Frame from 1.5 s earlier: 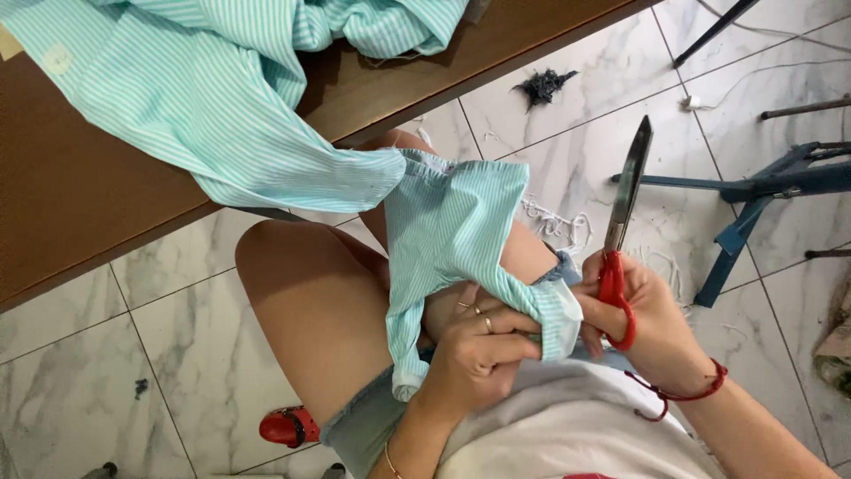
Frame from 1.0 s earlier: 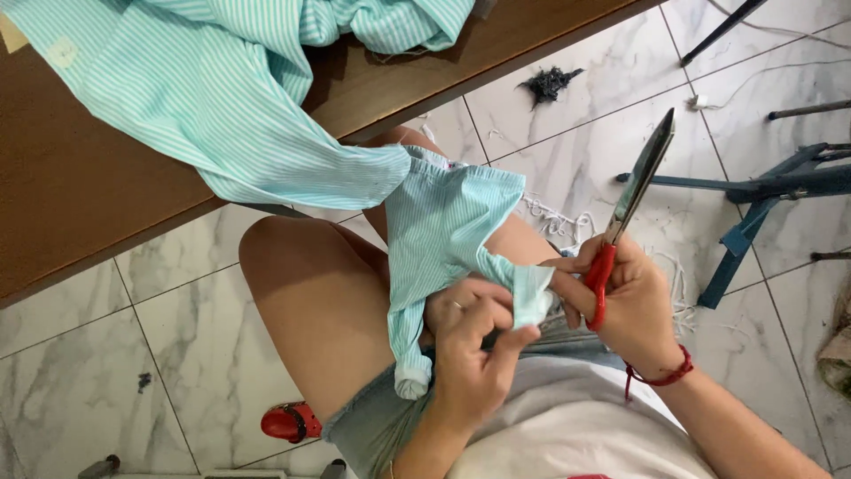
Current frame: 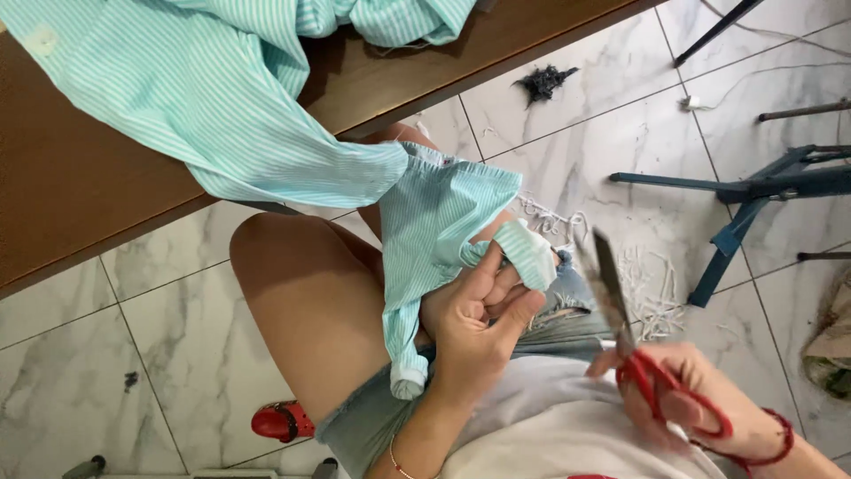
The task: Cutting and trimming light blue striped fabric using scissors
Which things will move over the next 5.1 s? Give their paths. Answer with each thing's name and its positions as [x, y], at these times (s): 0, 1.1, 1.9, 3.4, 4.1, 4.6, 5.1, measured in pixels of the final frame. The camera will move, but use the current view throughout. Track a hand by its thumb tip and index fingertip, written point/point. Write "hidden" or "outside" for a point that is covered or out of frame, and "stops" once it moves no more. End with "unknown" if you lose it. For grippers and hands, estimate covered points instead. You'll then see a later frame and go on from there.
red-handled scissors: [629, 349] [602, 348] [641, 305] [631, 277] [621, 384] stops
left hand: [538, 295]/[504, 232] [537, 290]/[500, 227] [543, 298]/[512, 233] [518, 318]/[515, 338] [469, 306]/[493, 331] [478, 304]/[495, 334] [468, 307]/[495, 337]
right hand: [673, 394]/[592, 388] [696, 367]/[591, 408] [614, 367]/[611, 349] [589, 349]/[603, 308] [728, 396]/[628, 452] [727, 391]/[631, 448] [714, 392]/[637, 448]

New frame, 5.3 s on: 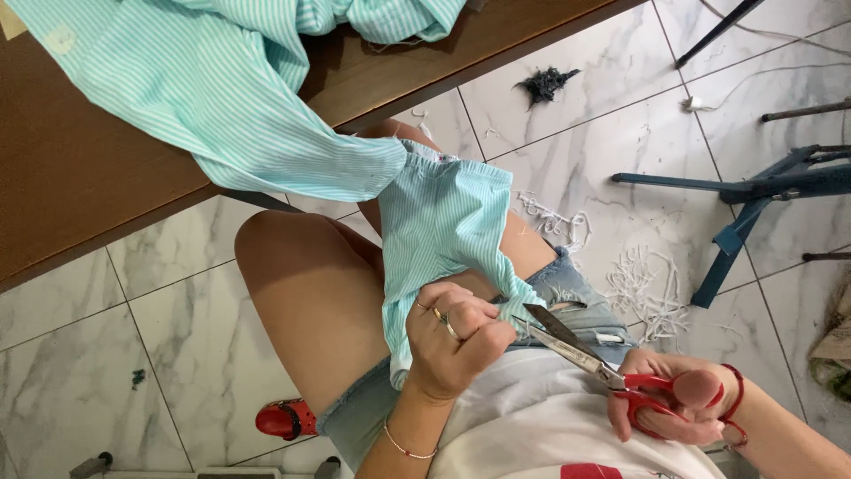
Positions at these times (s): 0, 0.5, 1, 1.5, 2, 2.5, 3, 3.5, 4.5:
red-handled scissors: [610, 377] [652, 304] [665, 248] [635, 353] [651, 273] [529, 276] [575, 245] [605, 275] [452, 362]
light blue striped baby pants: [443, 224] [454, 228] [451, 229] [459, 233] [448, 241] [443, 242] [449, 240] [469, 293] [406, 335]
left hand: [474, 306]/[498, 336] [500, 309]/[509, 331] [511, 327]/[531, 353] [534, 364]/[480, 354] [557, 382]/[575, 339] [391, 362]/[389, 355] [388, 426]/[369, 413] outside/[371, 475] [429, 426]/[398, 363]
right hand: [710, 376]/[630, 440] [632, 367]/[652, 374] [583, 308]/[632, 305] [658, 424]/[629, 349] [614, 338]/[632, 319] [513, 333]/[541, 313] [545, 297]/[580, 272] [598, 327]/[623, 304] [493, 384]/[502, 371]

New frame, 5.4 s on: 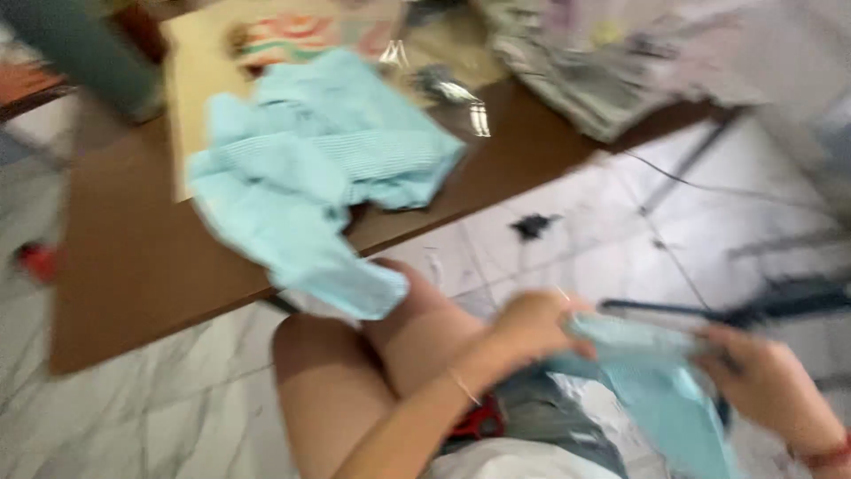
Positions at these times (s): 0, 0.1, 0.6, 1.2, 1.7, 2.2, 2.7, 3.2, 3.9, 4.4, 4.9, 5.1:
light blue striped baby pants: [652, 379] [676, 367] [660, 232] [584, 164] [559, 202] [479, 228] [483, 230] [56, 260] [137, 239] stops
light blue striped baby pants with sticker: [273, 220] [273, 220] [273, 220] [273, 220] [273, 220] [273, 220] [273, 220] [273, 220] [273, 220] [254, 204] [247, 212] [247, 212]
left hand: [595, 358]/[591, 330] [601, 318]/[582, 302] [602, 179]/[602, 209] [572, 127]/[556, 159] [514, 154]/[548, 168] [432, 185]/[462, 183] [431, 197]/[464, 196] outside [215, 115]/[186, 122] [168, 139]/[180, 112] [271, 70]/[263, 113] [281, 75]/[268, 93]
right hand: [700, 361]/[696, 336] [709, 345]/[703, 327] [719, 207]/[736, 210] [621, 217]/[696, 148] [552, 254]/[542, 270] [605, 191]/[611, 192] [515, 349]/[517, 245] [308, 402]/[297, 365] [364, 385]/[356, 380] [419, 308]/[408, 306] [430, 336]/[420, 342] [432, 332]/[424, 334]

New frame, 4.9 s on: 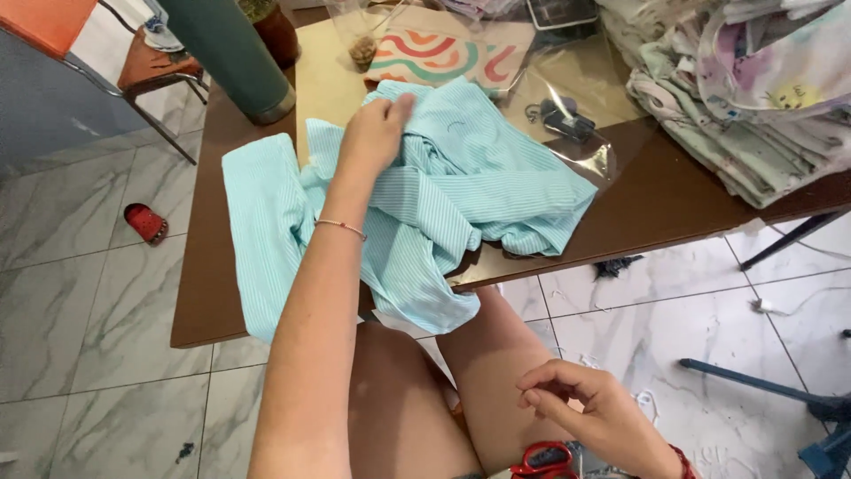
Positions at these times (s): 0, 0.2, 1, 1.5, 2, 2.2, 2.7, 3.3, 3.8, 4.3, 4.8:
light blue striped baby pants: [459, 126] [458, 120] [702, 300] [701, 367] [710, 424] [667, 369] [650, 390] [673, 416] [683, 391] [768, 404] [770, 418]
left hand: [407, 94]/[390, 133] [416, 99]/[400, 116] [628, 338]/[668, 357] [613, 298]/[611, 275] [657, 379]/[633, 403] [628, 346]/[632, 358] [603, 342]/[601, 350] [607, 365]/[602, 378] outside [660, 366]/[635, 374] [712, 400]/[705, 383]
right hand: [532, 393]/[519, 395] [536, 389]/[523, 386] [765, 352]/[719, 301] [795, 440]/[808, 451] [792, 429]/[785, 449] [738, 369]/[763, 354] [710, 396]/[706, 379] [756, 402]/[746, 394] [763, 391]/[731, 360] outside outside

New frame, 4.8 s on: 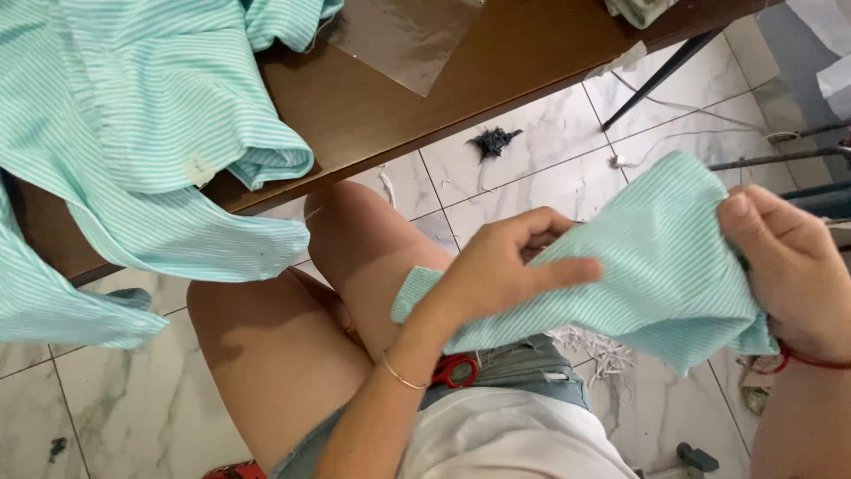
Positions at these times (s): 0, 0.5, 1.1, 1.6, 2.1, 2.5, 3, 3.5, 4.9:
light blue striped baby pants: [638, 266] [666, 270] [711, 319] [712, 313] [708, 305] [687, 286] [315, 343] [319, 331] [318, 329]
left hand: [598, 270]/[587, 250] [587, 290]/[619, 279] [656, 323]/[649, 312] [657, 317]/[653, 329] [618, 38]/[626, 53] [653, 139]/[604, 134] [250, 392]/[201, 354] [552, 368]/[508, 340] [472, 348]/[455, 349]
right hand: [726, 199]/[717, 238] [731, 251]/[751, 272] [762, 297]/[755, 283] [756, 286]/[763, 265] [763, 289]/[766, 271] [764, 237]/[784, 230] [452, 281]/[438, 271] [522, 321]/[509, 313] [489, 342]/[490, 311]

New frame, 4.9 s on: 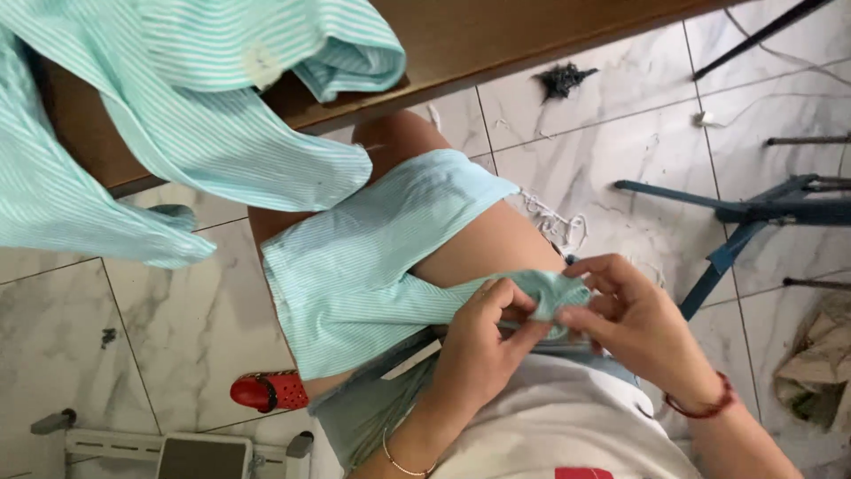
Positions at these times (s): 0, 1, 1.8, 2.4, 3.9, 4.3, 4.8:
red-handled scissors: [419, 357] [419, 357] [494, 334] [644, 309] [591, 298] [591, 299] [585, 294]
light blue striped baby pants: [372, 273] [368, 273] [323, 275] [373, 258] stops
left hand: [549, 320]/[528, 318] [518, 334]/[512, 271] [395, 267]/[399, 257] [528, 272]/[507, 220] [551, 281]/[510, 219] [552, 279]/[514, 221] [553, 287]/[513, 225]
right hand: [561, 312]/[566, 278] [530, 265]/[534, 289] [531, 349]/[517, 327] [618, 338]/[626, 316] [563, 345]/[598, 301] [572, 342]/[593, 308] [560, 340]/[590, 297]

